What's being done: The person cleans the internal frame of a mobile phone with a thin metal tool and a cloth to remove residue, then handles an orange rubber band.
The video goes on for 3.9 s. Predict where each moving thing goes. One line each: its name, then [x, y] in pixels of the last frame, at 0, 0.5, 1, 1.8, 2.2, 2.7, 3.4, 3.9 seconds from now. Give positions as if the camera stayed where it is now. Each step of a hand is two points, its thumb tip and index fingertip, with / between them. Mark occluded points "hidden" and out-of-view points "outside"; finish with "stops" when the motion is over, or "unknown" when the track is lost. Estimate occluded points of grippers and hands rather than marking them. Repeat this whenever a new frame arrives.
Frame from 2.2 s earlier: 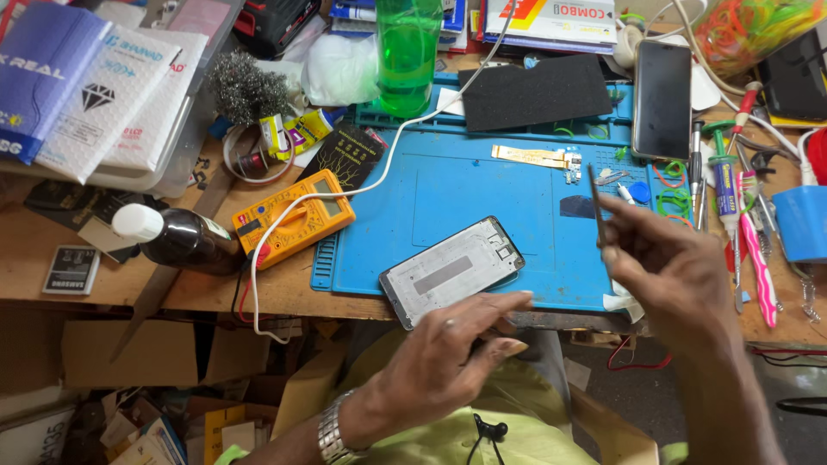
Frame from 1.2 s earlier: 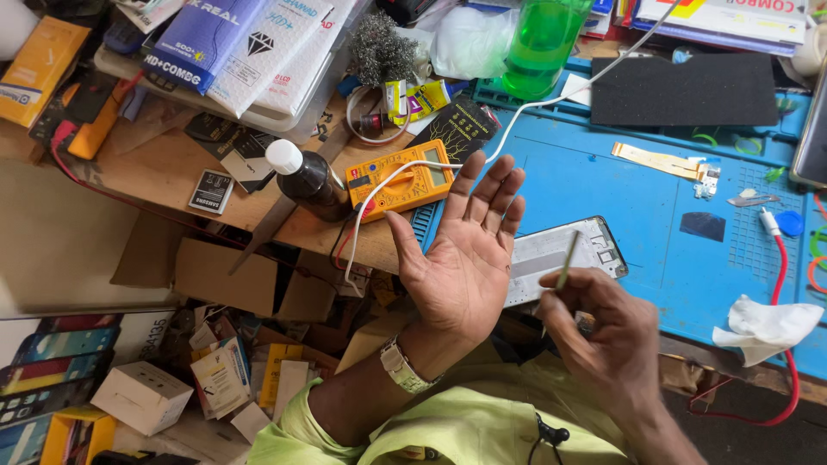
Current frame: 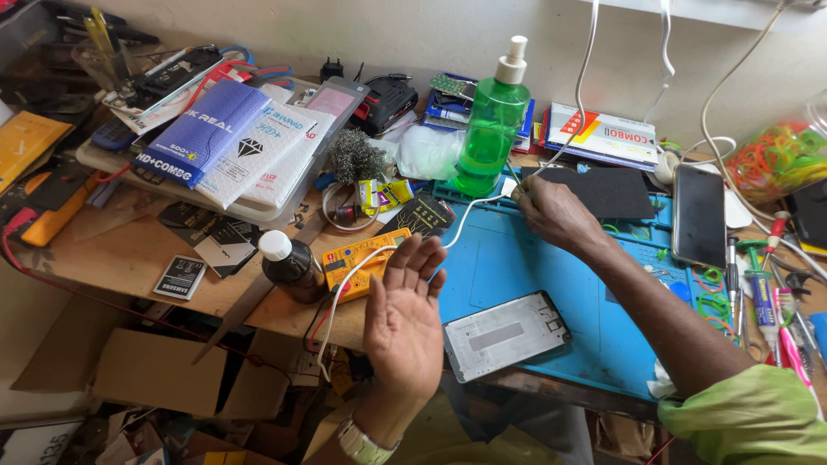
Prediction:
thin metal tool: [518, 181] [516, 199] [608, 224] [601, 305] [594, 305] [579, 301] [576, 297] [574, 293]
silver phone frame: [504, 336] [504, 336] [510, 316] [509, 307] stops
left hand: [368, 280]/[413, 239] [448, 311]/[463, 286] [496, 375]/[516, 304] [484, 342]/[521, 313] [488, 339]/[510, 315] stops
right hand: [513, 190]/[525, 205] [518, 211]/[524, 222] [603, 249]/[593, 254] [574, 306]/[576, 300] [569, 310]/[572, 302] [564, 304]/[570, 296] [561, 296]/[568, 288] [559, 289]/[565, 283]

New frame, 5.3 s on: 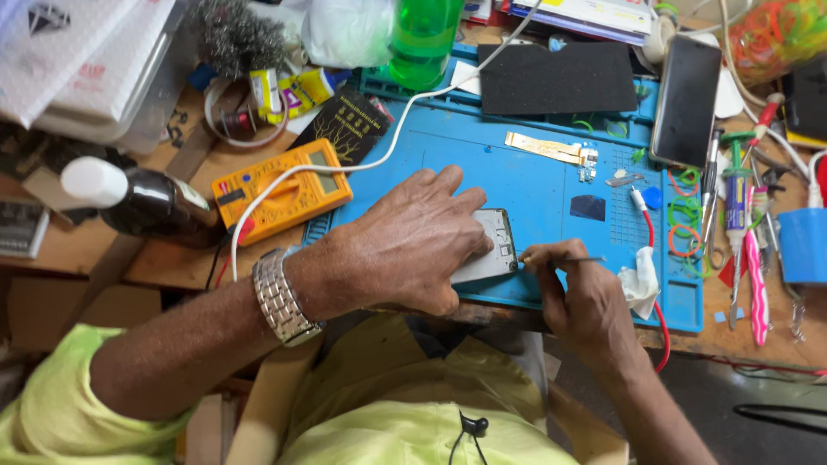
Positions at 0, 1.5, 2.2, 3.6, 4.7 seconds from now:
thin metal tool: [566, 261] [574, 246] [579, 257] [575, 264] [575, 270]
left hand: [459, 298]/[459, 257] [435, 303]/[458, 260] [434, 304]/[465, 257] [433, 302]/[466, 254] [442, 296]/[472, 261]
right hand: [540, 253]/[543, 247] [540, 261]/[549, 254] [537, 265]/[551, 260] stops

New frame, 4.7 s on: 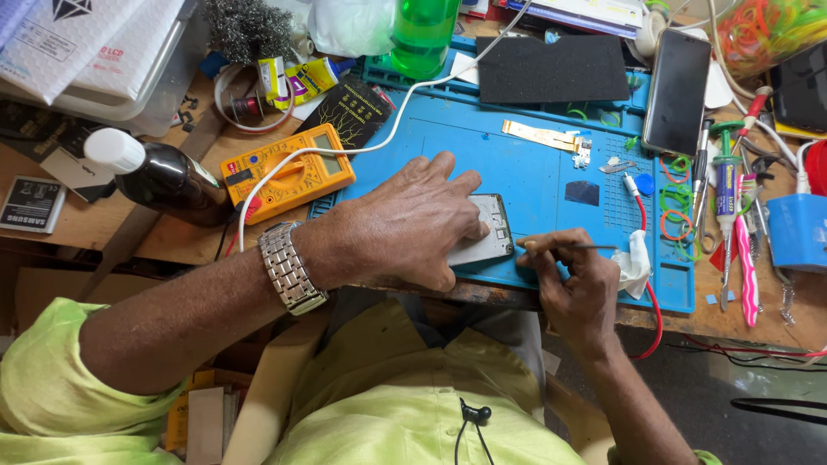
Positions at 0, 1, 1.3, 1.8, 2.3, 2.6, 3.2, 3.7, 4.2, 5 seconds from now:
thin metal tool: [569, 247] [616, 194] stops
white cleaning cloth: [632, 266] [648, 276] [557, 263] [528, 241] [516, 251] [504, 232] [500, 193] [562, 200] [518, 225] [507, 204]
silver phone frame: [463, 234] [454, 237] [455, 236] [450, 237] [450, 239] [448, 238] [446, 239] [450, 238] [449, 243] [444, 242]
left hand: [438, 274]/[468, 241] [439, 283]/[463, 234] [443, 284]/[463, 235] [443, 283]/[465, 233] [446, 285]/[465, 235] [445, 285]/[467, 234] [440, 287]/[459, 243] [441, 284]/[457, 243] [443, 284]/[457, 245] [440, 289]/[448, 249]
right hand: [536, 246]/[542, 242] [644, 274]/[647, 259] [576, 247]/[577, 229] [550, 221]/[551, 221] [527, 244]/[532, 239] [513, 213]/[518, 213] [507, 208]/[514, 208] [586, 184]/[587, 176] [517, 227]/[525, 229] [508, 213]/[518, 208]

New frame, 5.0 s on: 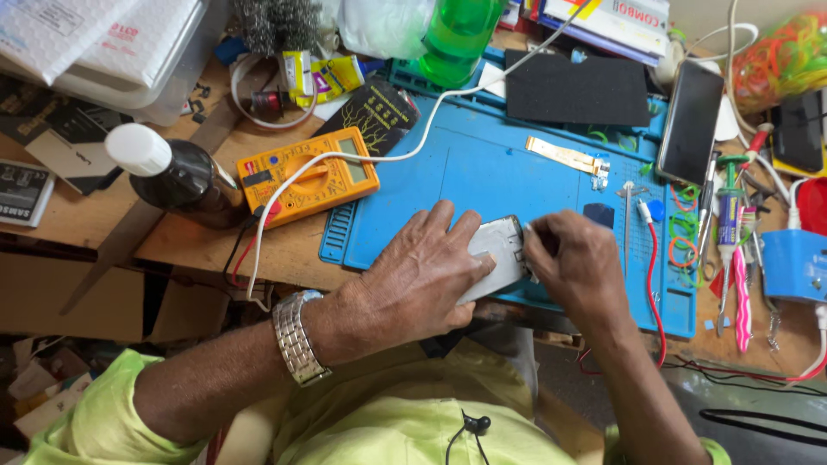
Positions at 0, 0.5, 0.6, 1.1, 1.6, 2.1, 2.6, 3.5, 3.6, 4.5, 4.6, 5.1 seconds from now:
thin metal tool: [628, 230] [628, 230] [628, 230] [628, 230] [628, 230] [628, 230] [628, 230] [628, 230] [628, 230] [628, 230] [628, 230] [660, 266]
white cleaning cloth: [527, 230] [523, 226] [523, 221] [522, 214] [523, 219] [523, 225] [516, 221] [522, 225] [519, 218] [679, 267] [676, 252] [685, 261]
silver phone frame: [472, 264] [470, 262] [469, 262] [474, 262] [477, 266] [480, 265] [480, 267] [480, 264] [482, 265] [516, 262] stops
left hand: [464, 310]/[475, 271] [461, 308]/[468, 273] [465, 307]/[474, 272] [463, 304]/[474, 272] [462, 306]/[476, 277] [462, 306]/[481, 274] [461, 309]/[486, 272] [465, 306]/[490, 268] [465, 307]/[490, 270] [494, 312]/[533, 261] [498, 315]/[534, 262] [519, 344]/[534, 301]
right hand: [528, 239]/[537, 234] [524, 235]/[534, 234] [526, 231]/[535, 228] [526, 232]/[531, 227] [525, 228]/[532, 223] [529, 233]/[529, 223] [519, 226]/[517, 217] [537, 234]/[536, 220] [533, 226]/[534, 217] [714, 265]/[714, 242] [667, 266]/[673, 250] [652, 279]/[671, 229]

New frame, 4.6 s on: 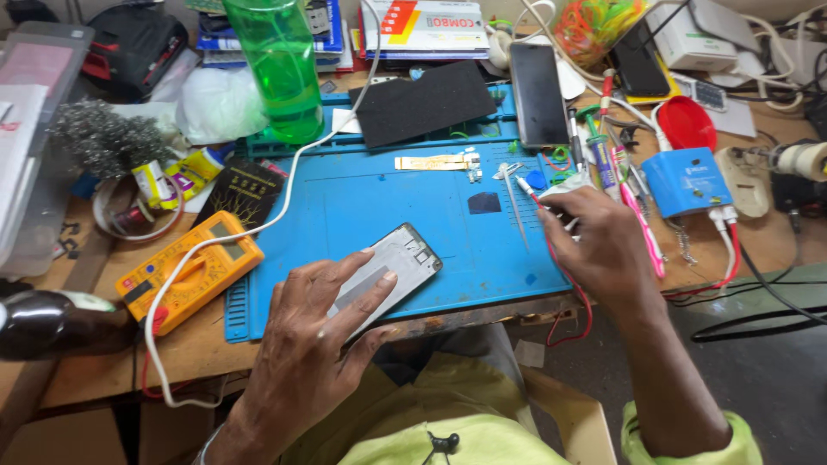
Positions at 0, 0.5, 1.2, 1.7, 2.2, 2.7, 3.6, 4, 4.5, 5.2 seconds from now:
thin metal tool: [516, 208] [547, 219] [547, 239] [455, 384] [455, 416] [481, 232] [454, 232] [453, 230] [441, 221] [451, 217]
left hand: [385, 333]/[393, 274] [392, 360]/[387, 316] [395, 335]/[387, 289] [147, 340]/[253, 209] [102, 362]/[198, 202] [387, 321]/[394, 250] [381, 323]/[370, 265] [383, 321]/[374, 265] [382, 322]/[372, 267] [383, 322]/[370, 271]
right hand: [547, 219]/[548, 201] [546, 233]/[546, 181] [500, 239]/[507, 232] [402, 344]/[389, 332] [402, 395]/[383, 359] [438, 233]/[430, 217] [419, 233]/[415, 226] [417, 232]/[413, 226] [416, 228]/[410, 222] [415, 225]/[414, 218]

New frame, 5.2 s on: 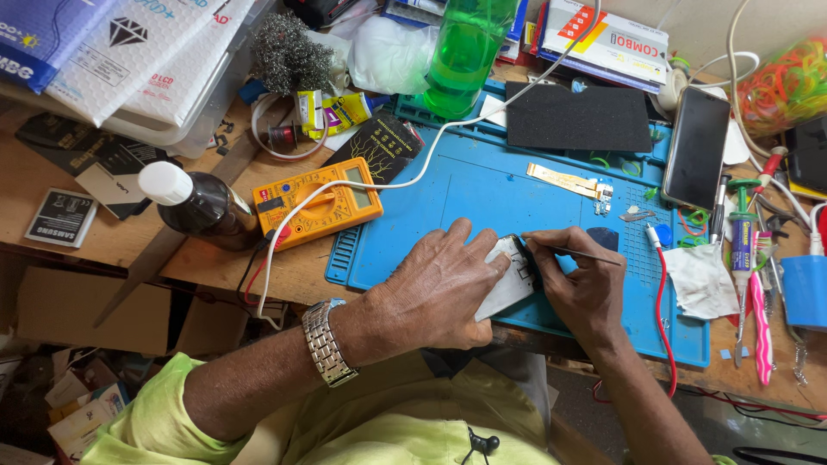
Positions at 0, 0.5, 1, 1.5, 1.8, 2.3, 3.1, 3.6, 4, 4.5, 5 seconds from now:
thin metal tool: [574, 252] [575, 248] [579, 251] [578, 249] [578, 249] [575, 251] [557, 275] [552, 280] [553, 277] [589, 246] [562, 285]
left hand: [478, 328]/[481, 274] [476, 325]/[481, 274] [477, 332]/[481, 273] [474, 326]/[485, 272] [473, 326]/[480, 273] [474, 325]/[484, 272] [477, 325]/[493, 265] [485, 331]/[493, 267] [482, 329]/[490, 267] [471, 327]/[489, 269] [474, 325]/[494, 261]
right hand: [533, 246]/[535, 239] [534, 246]/[537, 240] [536, 248]/[537, 241] [536, 247]/[538, 243] [537, 248]/[536, 243] [536, 248]/[535, 239] [563, 297]/[562, 266] [565, 317]/[557, 283] [561, 298]/[561, 277] [564, 245]/[566, 242] [536, 269]/[532, 246]

